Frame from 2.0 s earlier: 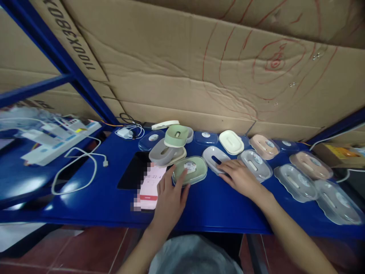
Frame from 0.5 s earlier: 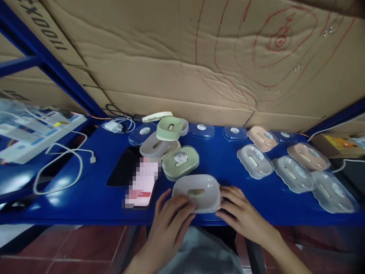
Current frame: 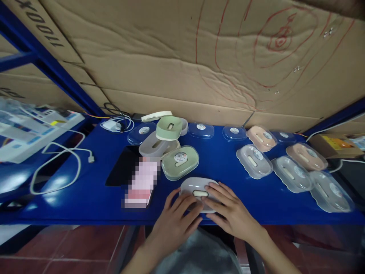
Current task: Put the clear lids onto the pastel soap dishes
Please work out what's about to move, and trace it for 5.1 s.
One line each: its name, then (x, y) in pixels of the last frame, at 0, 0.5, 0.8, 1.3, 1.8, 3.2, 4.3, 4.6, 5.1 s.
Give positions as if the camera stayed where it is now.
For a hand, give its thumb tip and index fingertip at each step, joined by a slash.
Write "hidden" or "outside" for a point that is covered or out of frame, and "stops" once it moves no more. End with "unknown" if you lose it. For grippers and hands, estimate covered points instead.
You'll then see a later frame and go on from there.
clear lid with sticker: (180, 161) (180, 161) (180, 161) (180, 161) (180, 161) (218, 148) hidden hidden hidden
green slotted soap dish: (180, 164) (180, 164) (180, 164) (180, 164) (180, 164) (217, 151) (215, 155) stops
grey slotted soap dish: (200, 194) (200, 198) (201, 197) (203, 199) (201, 200) (233, 131) stops
clear lid with sticker: (234, 133) (232, 134) (222, 143) (203, 192) (201, 197) (233, 129) stops
grey slotted soap dish: (155, 145) (155, 145) (155, 145) (155, 145) (155, 145) (155, 145) (155, 145) (156, 142) (189, 162)
green slotted soap dish: (169, 127) (169, 127) (169, 127) (169, 127) (169, 127) (173, 127) (219, 141) stops
left hand: (201, 215)/(203, 207) (193, 213)/(199, 206) (195, 212)/(200, 207) (193, 210)/(193, 193) (193, 209)/(196, 189) (172, 141)/(170, 131) (178, 188)/(185, 178) (173, 156)/(177, 145) (186, 178)/(192, 170)
right hand: (209, 218)/(201, 201) (230, 143)/(227, 133) (219, 155)/(215, 139) (215, 205)/(205, 187) (204, 215)/(196, 201) (213, 164)/(209, 150) (225, 159)/(218, 152) (204, 186)/(195, 183) (212, 180)/(205, 166)

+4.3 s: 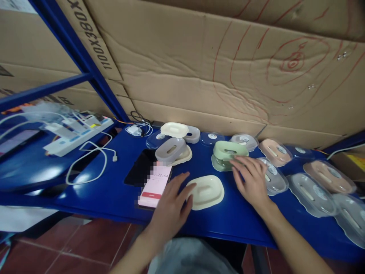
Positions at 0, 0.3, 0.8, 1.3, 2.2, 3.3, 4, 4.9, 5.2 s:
grey slotted soap dish: (171, 150) (171, 148) (201, 168) (203, 184) (205, 188) (207, 191) (206, 194) (204, 153) (205, 148)
clear lid with sticker: (212, 139) (212, 139) (212, 139) (212, 139) (210, 138) (208, 188) (206, 190) (204, 150) (205, 145)
green slotted soap dish: (230, 151) (231, 152) (231, 152) (231, 152) (231, 152) (231, 152) (231, 152) (236, 155) (232, 162)
left hand: (188, 193)/(195, 184) (185, 162)/(189, 152) (197, 184)/(203, 177) (205, 207)/(209, 195) (200, 205)/(208, 199) (198, 204)/(192, 174) (198, 204)/(197, 178) (200, 170)/(201, 155) (182, 168)/(186, 161)
right hand: (235, 169)/(229, 161) (213, 194)/(205, 190) (222, 189)/(216, 174) (213, 202)/(206, 189) (206, 143)/(208, 132) (210, 208)/(204, 174) (204, 210)/(199, 183) (231, 165)/(227, 157) (224, 176)/(219, 166)

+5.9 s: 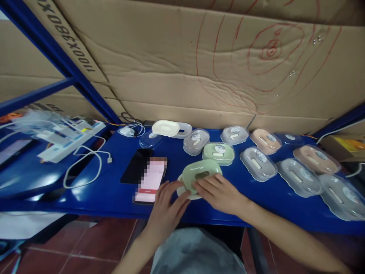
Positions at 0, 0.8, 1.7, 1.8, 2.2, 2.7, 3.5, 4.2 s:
green slotted soap dish: (202, 175) (192, 177) (192, 173) (192, 173) (192, 173) (192, 173) (191, 172) (190, 170)
clear lid with sticker: (151, 139) (151, 139) (152, 136) (152, 137) (154, 141) (153, 133) (192, 170) (194, 174)
left hand: (184, 197)/(190, 191) (182, 190)/(182, 186) (157, 141)/(152, 129) unknown
right hand: (201, 191)/(194, 185) (203, 191)/(195, 183) (202, 190)/(195, 181) (202, 189)/(195, 181) (202, 189)/(195, 180) (202, 189)/(195, 180) (200, 189)/(192, 174) (201, 184)/(193, 176)

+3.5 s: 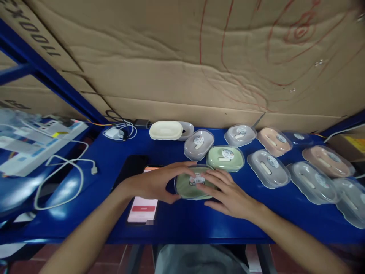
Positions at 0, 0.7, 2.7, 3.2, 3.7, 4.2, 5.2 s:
green slotted soap dish: (195, 185) (194, 185) (206, 185) (206, 185) (206, 185) (203, 182) (197, 161)
clear lid with sticker: (195, 180) (196, 184) (199, 179) (199, 179) (199, 179) (199, 175) (197, 159)
grey slotted soap dish: (185, 131) (185, 131) (185, 131) (185, 131) (185, 131) (185, 131) (159, 143)
cream soap dish base: (166, 130) (166, 130) (163, 140) (189, 184) (226, 228) (225, 217) (206, 191)
clear lid with sticker: (298, 139) (298, 139) hidden hidden (271, 168) (264, 200) (285, 219)
left hand: (176, 196)/(196, 178) (187, 198)/(201, 175) (162, 154)/(167, 147) (182, 199)/(190, 196) (223, 245)/(229, 244) (195, 204)/(205, 196) (154, 160)/(154, 151)

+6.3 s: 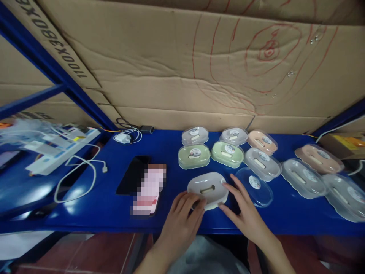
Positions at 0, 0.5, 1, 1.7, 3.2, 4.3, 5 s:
grey slotted soap dish: (234, 137) (234, 137) (234, 137) (234, 137) (234, 137) (224, 138) (223, 137)
clear lid with sticker: (234, 135) (234, 135) (234, 135) (234, 135) (226, 131) (219, 123) (219, 115)
grey slotted soap dish: (195, 137) (195, 137) (195, 137) (195, 137) (195, 137) (179, 130) (178, 123)
clear lid with sticker: (195, 135) (195, 135) (195, 135) (195, 135) (178, 130) (171, 127) (163, 124)
grey slotted soap dish: (208, 189) (206, 197) (210, 205) (212, 206) (203, 186) stops
clear lid with sticker: (254, 186) (249, 184) (203, 201) (208, 202) (203, 190) stops
left hand: (198, 210)/(207, 202) (200, 215)/(202, 209) (204, 222)/(196, 186) (203, 224)/(203, 193) (175, 143)/(173, 133) (174, 152)/(178, 147) (181, 156)/(186, 152)
right hand: (224, 204)/(222, 185) (246, 198)/(252, 182) (220, 223)/(208, 208) (217, 226)/(225, 190) (234, 138)/(230, 132) (242, 146)/(226, 139) (227, 146)/(221, 140)

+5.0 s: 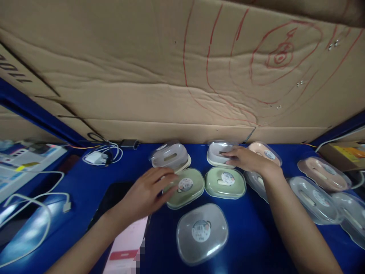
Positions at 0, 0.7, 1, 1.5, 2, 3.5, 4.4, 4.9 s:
clear lid with sticker: (226, 181) (223, 173) (222, 175) (230, 168) (240, 172) stops
green slotted soap dish: (226, 183) (226, 183) (226, 183) (226, 175) (219, 171) (222, 178) stops
grey slotted soap dish: (222, 152) (243, 152) stops
green slotted soap dish: (185, 189) (187, 187) (186, 187) (184, 173) (168, 175) stops
clear lid with sticker: (185, 185) (197, 153) stops
grey slotted soap dish: (202, 235) (202, 235) (202, 235) (202, 235) (202, 235) (201, 196) (221, 157) (221, 157)
cream soap dish base: hidden hidden hidden hidden hidden (191, 218) (198, 189) (180, 156)
clear lid with sticker: (202, 232) (202, 232) (202, 232) (202, 232) (210, 226) (191, 165) (188, 169) hidden
left hand: (173, 185)/(179, 178) (181, 193)/(185, 191) (185, 204)/(189, 192) (175, 185)/(185, 180) (196, 253)/(216, 223) (194, 213)/(189, 178) (193, 206)/(195, 204) (171, 170)/(177, 162)
right hand: (226, 162)/(220, 155) (227, 176)/(213, 169) (230, 179)/(219, 180) (221, 194)/(214, 178) (229, 190)/(215, 182) (208, 216)/(201, 200) (251, 186)/(249, 173) (265, 198)/(270, 183)

